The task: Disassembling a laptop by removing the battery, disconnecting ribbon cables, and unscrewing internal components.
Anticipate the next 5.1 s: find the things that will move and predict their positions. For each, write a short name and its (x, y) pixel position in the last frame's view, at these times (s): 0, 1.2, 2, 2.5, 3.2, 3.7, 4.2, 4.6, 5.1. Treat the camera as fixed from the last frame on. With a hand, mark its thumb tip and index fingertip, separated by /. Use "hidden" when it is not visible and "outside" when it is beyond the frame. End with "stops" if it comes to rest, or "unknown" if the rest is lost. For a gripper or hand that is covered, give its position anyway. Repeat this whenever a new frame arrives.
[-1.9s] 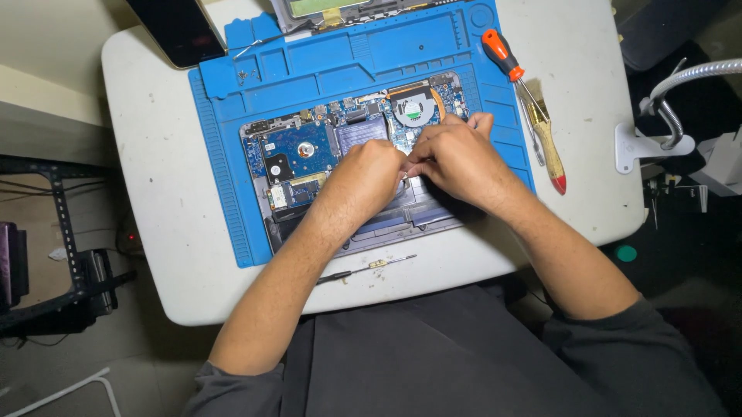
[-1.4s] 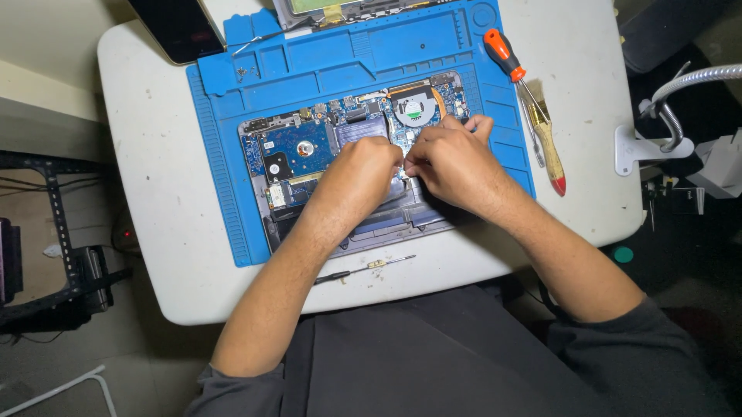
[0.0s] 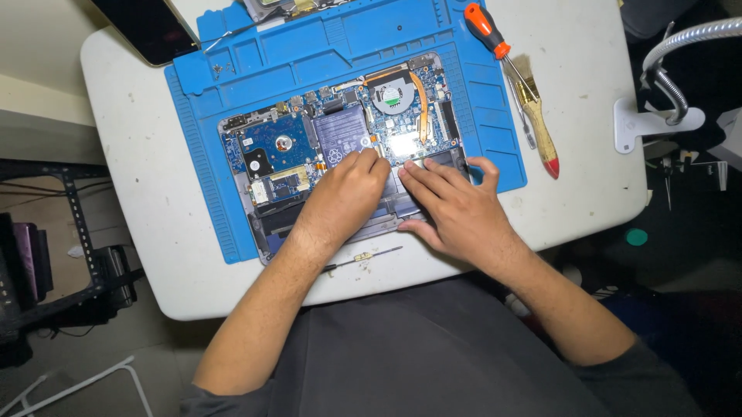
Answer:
thin precision screwdriver with yellow tape: (350, 262) (350, 262) (350, 269) (348, 268) (316, 260) (316, 260) (300, 268) (270, 183) (279, 143)
left hand: (374, 170)/(382, 168) (306, 250)/(302, 218) (316, 281)/(314, 277) (299, 284)/(303, 281) (255, 278)/(250, 275) (256, 278)/(253, 275) (256, 309)/(217, 310) (214, 198)/(191, 194) (245, 149)/(233, 146)
right hand: (398, 222)/(400, 177) (374, 246)/(367, 189) (363, 267)/(355, 257) (368, 254)/(363, 260) (379, 236)/(384, 219) (379, 237)/(391, 219) (332, 241)/(329, 219) (297, 201)/(277, 177) (291, 184)/(284, 156)

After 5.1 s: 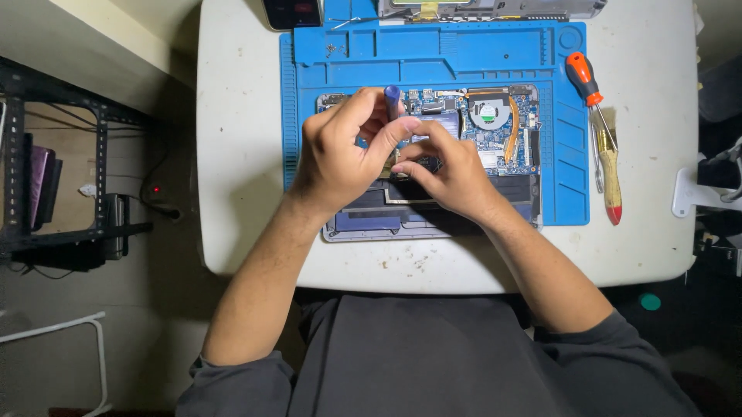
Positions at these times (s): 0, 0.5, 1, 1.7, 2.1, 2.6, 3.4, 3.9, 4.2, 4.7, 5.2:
thin precision screwdriver with yellow tape: (394, 125) (398, 128) (409, 164) hidden hidden hidden (404, 176) (420, 207) (412, 213) (418, 218) (418, 220)
left hand: (414, 117)/(398, 111) (412, 128)/(402, 120) (421, 158)/(436, 133) (420, 150)/(395, 156) (391, 144)/(421, 141) (381, 155)/(384, 174) (389, 176)/(371, 175) (397, 214)/(381, 211) (372, 217)/(366, 216) (379, 221)/(371, 219) (382, 229)/(373, 217)
right hand: (396, 166)/(404, 137) (394, 172)/(401, 144) (398, 165)/(405, 168) (399, 161)/(411, 156) (404, 159)/(414, 170) (410, 161)/(417, 181) (432, 187)/(440, 167) (483, 196)/(489, 194) (503, 211)/(517, 207) (492, 214)/(503, 210) (485, 214)/(493, 210)

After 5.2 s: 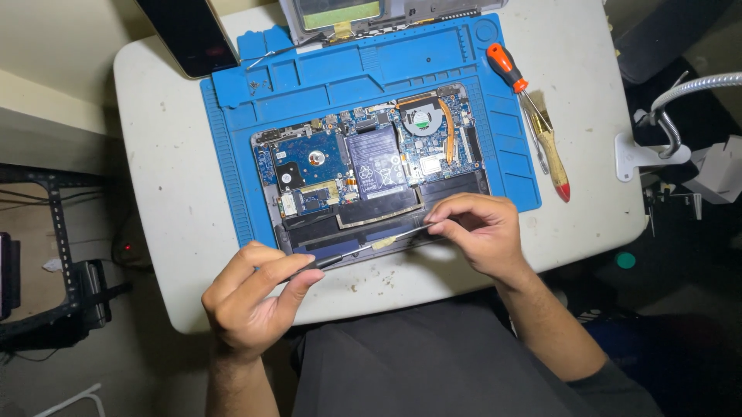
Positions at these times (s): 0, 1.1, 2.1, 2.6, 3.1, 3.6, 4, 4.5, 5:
thin precision screwdriver with yellow tape: (357, 250) hidden hidden hidden hidden hidden hidden hidden (216, 197)
left hand: (318, 270)/(307, 260) (455, 145)/(458, 125) (447, 160)/(447, 158) (454, 157)/(459, 167) (460, 164)/(466, 182) (450, 146)/(450, 164) (464, 149)/(454, 170) (416, 154)/(405, 143) (217, 241)/(215, 232)
right hand: (427, 227)/(433, 222) (425, 178)/(427, 175) (446, 178)/(439, 177) (456, 167)/(471, 172) (459, 164)/(482, 180) (467, 165)/(485, 183) (452, 169)/(462, 170) (449, 169)/(448, 118) (467, 172)/(471, 137)

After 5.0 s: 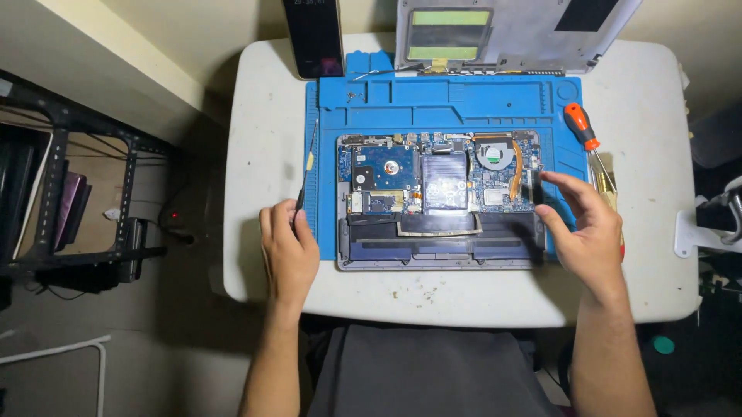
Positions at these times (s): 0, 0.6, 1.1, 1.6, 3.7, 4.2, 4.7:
thin precision screwdriver with yellow tape: (306, 177) (308, 177) (345, 105) (344, 100) (310, 189) (310, 179) (310, 179)
silver laptop bottom cover: (510, 32) (510, 32) (510, 32) (510, 32) hidden hidden (476, 59)
left hand: (297, 215)/(297, 207) (305, 208)/(304, 200) (329, 137)/(334, 128) (327, 128)/(330, 120) (303, 215)/(300, 210) (305, 184)/(285, 176) (367, 80)/(363, 52)
right hand: (538, 205)/(548, 174) (574, 154)/(585, 133) (567, 161)/(582, 139) (576, 173)/(592, 150) unknown

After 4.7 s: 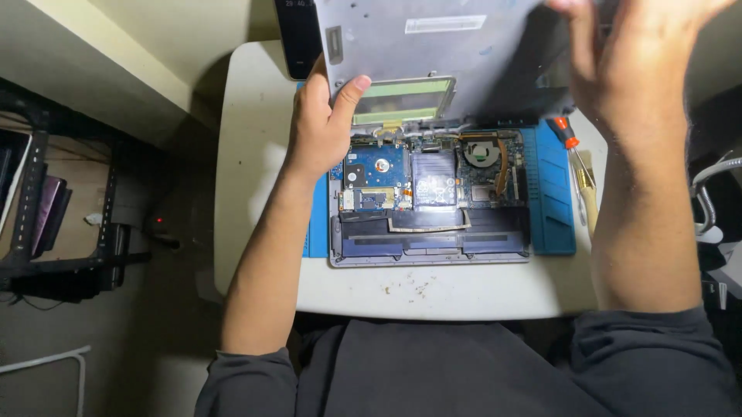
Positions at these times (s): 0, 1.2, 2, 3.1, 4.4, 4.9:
silver laptop bottom cover: (464, 56) (464, 99) (467, 96) (471, 102) stops
left hand: (358, 76)/(354, 50) (326, 201)/(327, 197) (334, 199)/(342, 184) (337, 187)/(331, 178) (341, 191)/(333, 184) (340, 191)/(338, 179)

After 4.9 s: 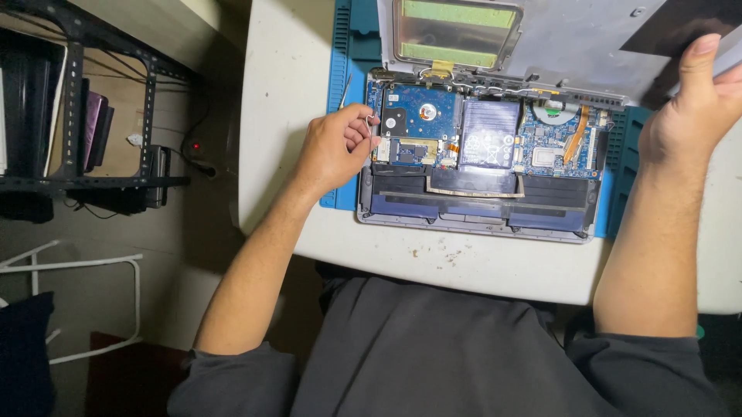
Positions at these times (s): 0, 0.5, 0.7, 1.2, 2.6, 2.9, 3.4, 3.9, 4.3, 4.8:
silver laptop bottom cover: (551, 42) (553, 46) (557, 44) (555, 47) (558, 51) stops
left hand: (377, 140)/(376, 126) (370, 134)/(377, 121) (375, 137)/(378, 119) (371, 133)/(379, 125) (378, 143)/(375, 141) (373, 145)/(380, 135) (367, 130)/(353, 118) stops
right hand: (705, 37)/(735, 12) (712, 39)/(717, 19) (717, 40)/(723, 16) (714, 43)/(723, 16) (718, 47)/(728, 21) (721, 48)/(713, 24) (719, 49)/(716, 23) (717, 52)/(714, 25) (720, 52)/(713, 25) (721, 53)/(698, 30)

